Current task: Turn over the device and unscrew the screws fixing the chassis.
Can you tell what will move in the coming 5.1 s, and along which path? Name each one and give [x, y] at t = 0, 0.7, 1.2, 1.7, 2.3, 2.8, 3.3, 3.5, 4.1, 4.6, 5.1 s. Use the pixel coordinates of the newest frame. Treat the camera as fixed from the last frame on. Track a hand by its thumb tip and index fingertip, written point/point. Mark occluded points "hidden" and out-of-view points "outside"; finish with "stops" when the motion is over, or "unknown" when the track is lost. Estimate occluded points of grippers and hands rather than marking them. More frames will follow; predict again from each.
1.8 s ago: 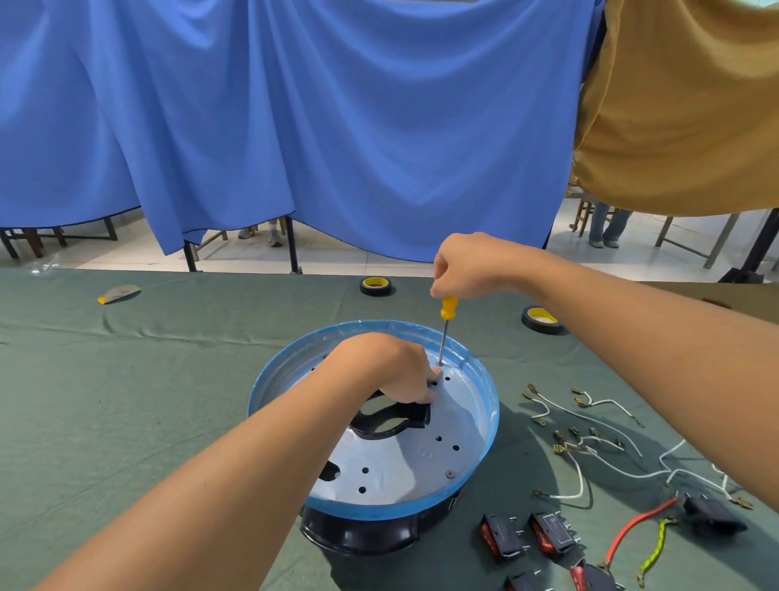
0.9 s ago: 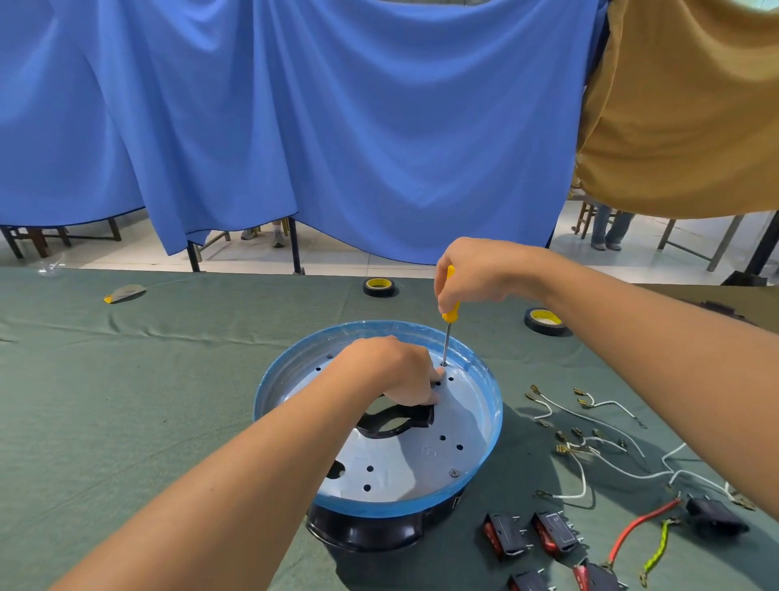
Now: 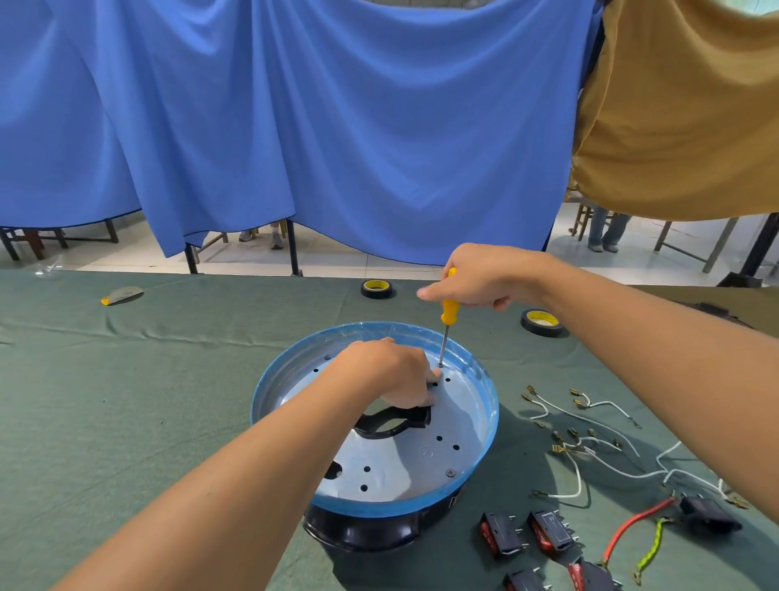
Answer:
right hand: [425, 295]/[462, 296] [434, 287]/[459, 297] [440, 290]/[455, 295] [437, 290]/[450, 292] [443, 290]/[448, 288] [427, 282]/[460, 287] [438, 295]/[451, 292] [438, 291]/[448, 292] [422, 284]/[454, 294] [441, 292]/[448, 287] [445, 286]/[466, 285]

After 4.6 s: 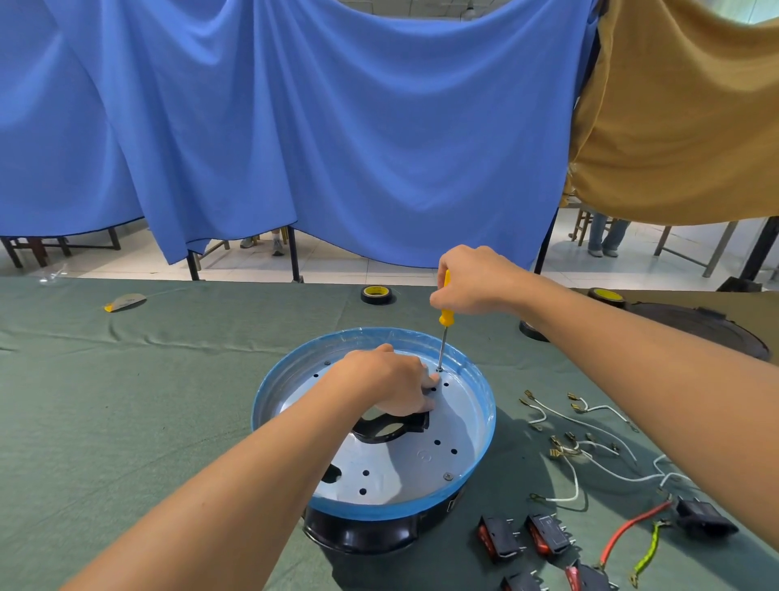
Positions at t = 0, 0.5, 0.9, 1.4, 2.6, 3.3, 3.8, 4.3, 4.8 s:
right hand: [439, 297]/[446, 293] [443, 291]/[464, 290] [437, 289]/[459, 296] [443, 299]/[446, 296] [433, 295]/[449, 301] [435, 295]/[452, 302] [438, 303]/[446, 300] [434, 289]/[459, 293] [440, 297]/[446, 299]

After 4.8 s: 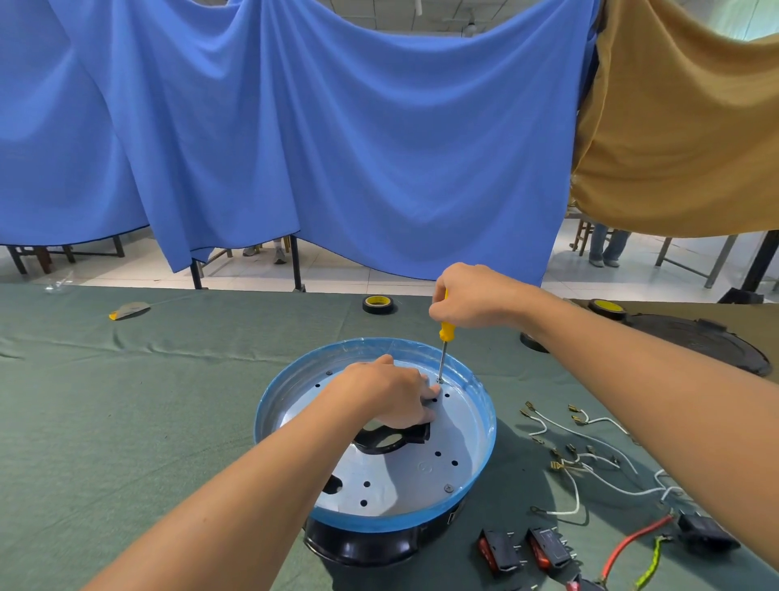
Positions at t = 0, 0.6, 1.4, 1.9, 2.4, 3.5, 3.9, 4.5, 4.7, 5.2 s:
yellow-handled screwdriver: [447, 334] [449, 333] [448, 332] [451, 333] [452, 333] [550, 342] [542, 347] [542, 368] [539, 338] [451, 333]
long metal screw: [439, 381] [440, 381] [441, 380] [442, 378] [441, 378] [471, 358] [494, 345] [529, 385] [535, 390] [535, 390]
left hand: [433, 406]/[440, 383] [434, 405]/[440, 383] [438, 385]/[441, 381] [435, 381]/[442, 376] [445, 372]/[439, 370] [464, 339]/[457, 343] [481, 325]/[466, 333] [445, 361]/[429, 341] [404, 353]/[396, 331] [378, 340]/[352, 350]
right hand: [441, 308]/[447, 310] [424, 303]/[463, 306] [424, 300]/[457, 308] [444, 311]/[447, 306] [446, 321]/[441, 319] [502, 324]/[506, 334] [495, 346]/[491, 349] [539, 384]/[551, 376] [515, 341]/[538, 359] [435, 296]/[461, 332]

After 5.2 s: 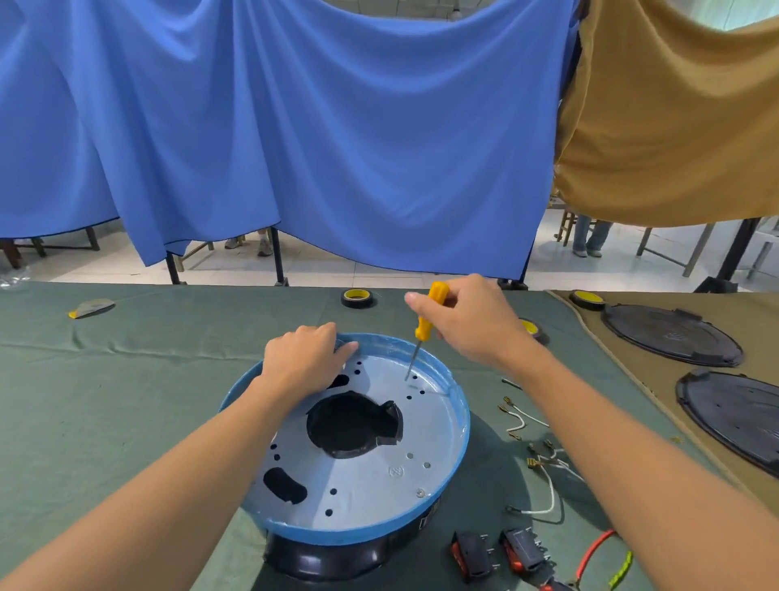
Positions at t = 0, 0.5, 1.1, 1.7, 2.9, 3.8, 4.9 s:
round blue and black electric cooker: [348, 447] [344, 444] [333, 437] [319, 432] [352, 452] [343, 446] [261, 433]
yellow-handled screwdriver: [425, 329] [417, 325] [403, 295] [460, 242] [413, 338] [405, 282] [427, 388]
left hand: [353, 336]/[326, 347] [343, 325]/[320, 338] [322, 317]/[300, 334] [307, 310]/[287, 322] [351, 331]/[331, 341] [340, 323]/[319, 337] [248, 320]/[234, 330]
right hand: [407, 291]/[435, 327] [400, 301]/[429, 321] [397, 270]/[420, 290] [466, 215]/[485, 248] [395, 335]/[425, 339] [394, 270]/[414, 269] [413, 424]/[408, 405]

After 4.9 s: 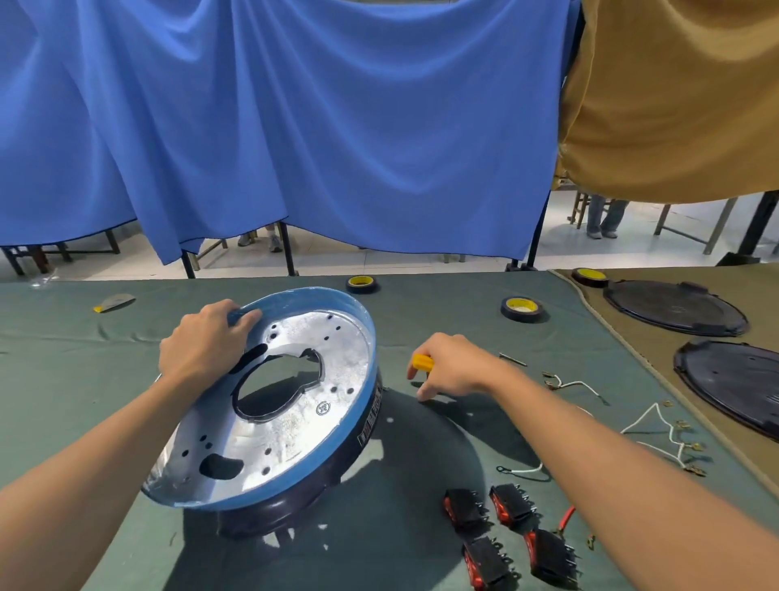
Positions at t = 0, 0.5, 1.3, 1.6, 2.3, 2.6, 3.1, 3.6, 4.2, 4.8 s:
round blue and black electric cooker: [270, 408] [284, 419] [364, 416] [370, 417] [373, 402] [369, 399] [375, 398] [386, 408] [378, 407] [375, 409]
yellow-handled screwdriver: [425, 363] [463, 351] [517, 334] [512, 339] [470, 337] [478, 325] [468, 335] [452, 323] [457, 280] [445, 296]
left hand: [254, 305]/[242, 315] [270, 308]/[254, 326] [362, 304]/[344, 316] [369, 311]/[352, 322] [332, 314]/[320, 322] [287, 341]/[280, 339] [376, 375]/[378, 353] [366, 376]/[366, 369] [370, 358]/[343, 371] [387, 353]/[356, 357]
right hand: [412, 397]/[407, 380] [396, 377]/[407, 384] [507, 351]/[517, 345] [504, 358]/[511, 354] [443, 361]/[481, 355] [468, 358]/[466, 350] [475, 373]/[482, 352] [460, 346]/[452, 348] [432, 267]/[422, 250] [441, 268]/[447, 257]

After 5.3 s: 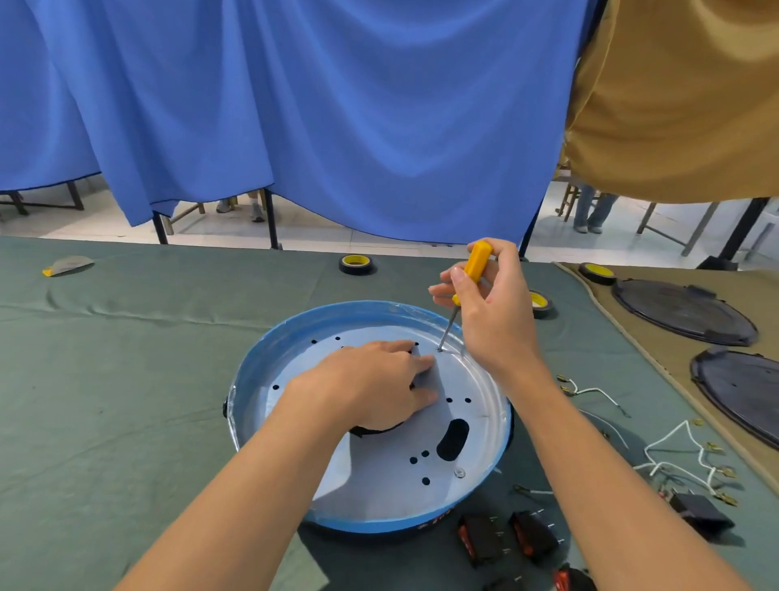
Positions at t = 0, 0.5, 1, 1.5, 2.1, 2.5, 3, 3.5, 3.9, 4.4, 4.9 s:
yellow-handled screwdriver: [461, 294] [455, 296] [445, 291] [460, 294] [452, 293] [452, 295] [447, 294] [450, 292] [451, 293] [457, 294] [458, 293]
left hand: [435, 387]/[435, 350] [427, 374]/[436, 346] [430, 367]/[437, 351] [431, 357]/[417, 347] [435, 356]/[417, 349] [435, 355]/[417, 351] [437, 356]/[415, 351] [436, 356]/[418, 350] [436, 357]/[421, 349] [438, 355]/[416, 350] [435, 354]/[415, 352]
right hand: [459, 264]/[465, 255] [450, 269]/[450, 244] [445, 265]/[433, 235] [451, 253]/[456, 236] [441, 255]/[435, 244] [448, 253]/[439, 233] [424, 254]/[434, 228] [429, 254]/[437, 235] [440, 261]/[433, 235] [444, 255]/[443, 240] [441, 250]/[454, 256]

